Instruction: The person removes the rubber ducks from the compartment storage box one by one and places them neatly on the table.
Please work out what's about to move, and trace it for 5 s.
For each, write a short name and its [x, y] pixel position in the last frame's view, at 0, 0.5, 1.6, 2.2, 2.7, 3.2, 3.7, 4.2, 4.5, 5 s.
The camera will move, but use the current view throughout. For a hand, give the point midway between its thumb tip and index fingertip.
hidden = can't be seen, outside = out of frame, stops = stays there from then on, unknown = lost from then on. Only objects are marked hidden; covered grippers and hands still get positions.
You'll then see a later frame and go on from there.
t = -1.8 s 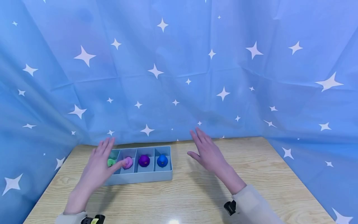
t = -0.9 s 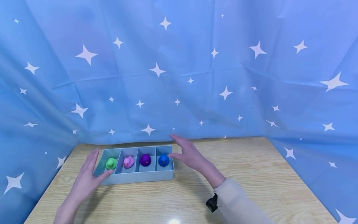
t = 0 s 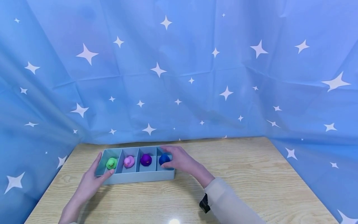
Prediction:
blue rubber duck: [164, 160] [164, 160] [164, 162] [164, 163] [164, 162] [164, 157] [172, 152] [183, 157] [187, 161] [189, 164]
right hand: [164, 157] [165, 160] [166, 159] [166, 161] [166, 160] [168, 156] [176, 152] [188, 157] [192, 161] [194, 163]

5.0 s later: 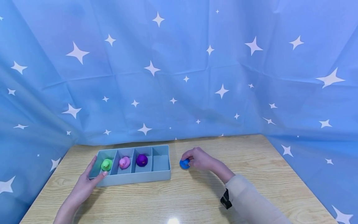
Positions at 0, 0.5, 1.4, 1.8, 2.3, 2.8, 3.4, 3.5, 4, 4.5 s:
right hand: [190, 162] [189, 162] [174, 153] [163, 152] [151, 156] [144, 159] stops

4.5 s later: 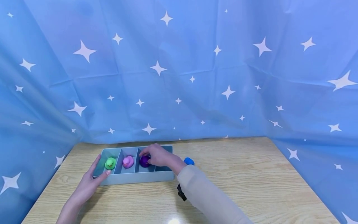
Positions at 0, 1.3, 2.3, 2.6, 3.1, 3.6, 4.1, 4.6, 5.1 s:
purple rubber duck: [145, 161] [143, 164] [157, 153] [166, 152] [182, 153] [196, 157] [202, 159] [204, 162] [205, 163]
right hand: [148, 159] [145, 164] [161, 153] [170, 152] [187, 154] [200, 157] [207, 160] [210, 162] [210, 163]

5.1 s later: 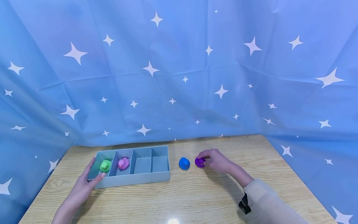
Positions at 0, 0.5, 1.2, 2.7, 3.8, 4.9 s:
right hand: [206, 162] [206, 161] [196, 156] [145, 162] [122, 164] [121, 160]

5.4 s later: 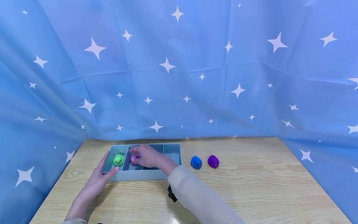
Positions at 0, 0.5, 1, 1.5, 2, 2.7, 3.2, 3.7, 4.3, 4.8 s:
pink rubber duck: [135, 159] [134, 161] [134, 161] [134, 164] [133, 164] [132, 161] [136, 159] [145, 155] [157, 156] [166, 156]
right hand: [134, 157] [135, 159] [134, 161] [135, 163] [133, 164] [134, 160] [138, 159] [148, 155] [159, 156] [169, 156]

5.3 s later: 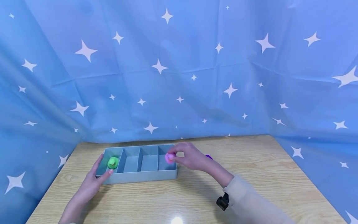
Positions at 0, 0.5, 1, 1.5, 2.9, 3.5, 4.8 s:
pink rubber duck: [170, 157] [179, 157] [188, 155] [196, 156] [220, 156] [222, 161] [223, 161]
right hand: [173, 158] [182, 158] [191, 157] [199, 157] [224, 157] [227, 161] [225, 155]

